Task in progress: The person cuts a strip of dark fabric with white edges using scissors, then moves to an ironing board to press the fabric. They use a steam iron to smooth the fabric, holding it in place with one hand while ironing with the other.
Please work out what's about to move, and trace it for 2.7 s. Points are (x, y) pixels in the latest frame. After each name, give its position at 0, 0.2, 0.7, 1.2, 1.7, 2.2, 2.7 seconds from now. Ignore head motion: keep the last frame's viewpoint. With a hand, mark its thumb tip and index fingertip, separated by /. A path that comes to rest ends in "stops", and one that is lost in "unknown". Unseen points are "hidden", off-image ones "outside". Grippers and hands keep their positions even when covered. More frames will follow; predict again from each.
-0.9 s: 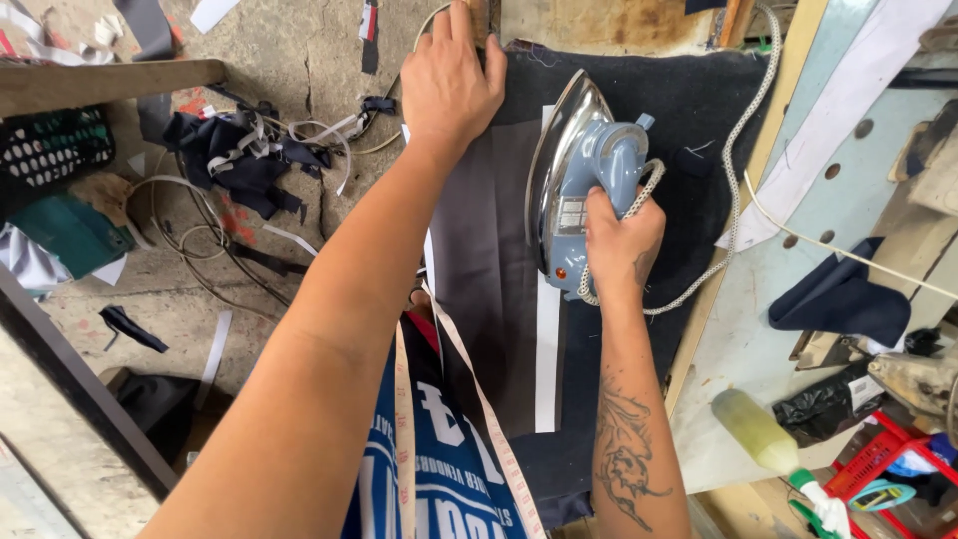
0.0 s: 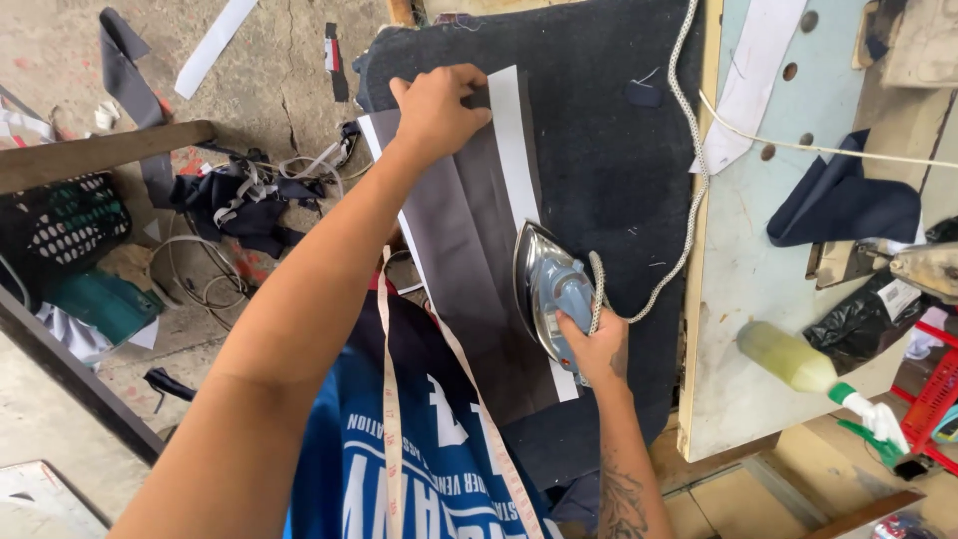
blue steam iron: (554, 296) (554, 279) (552, 249) (535, 208) (526, 142) (526, 133) (535, 152)
left hand: (481, 114)/(483, 91) (493, 110)/(486, 90) (497, 111)/(487, 90) (467, 108)/(443, 104) (452, 122)/(447, 109) (450, 118)/(447, 111) (450, 116)/(454, 107)
right hand: (557, 313)/(571, 327) (560, 295)/(574, 313) (559, 266)/(568, 282) (545, 220)/(551, 235) (534, 151)/(544, 165) (533, 139)/(544, 154) (540, 161)/(550, 174)

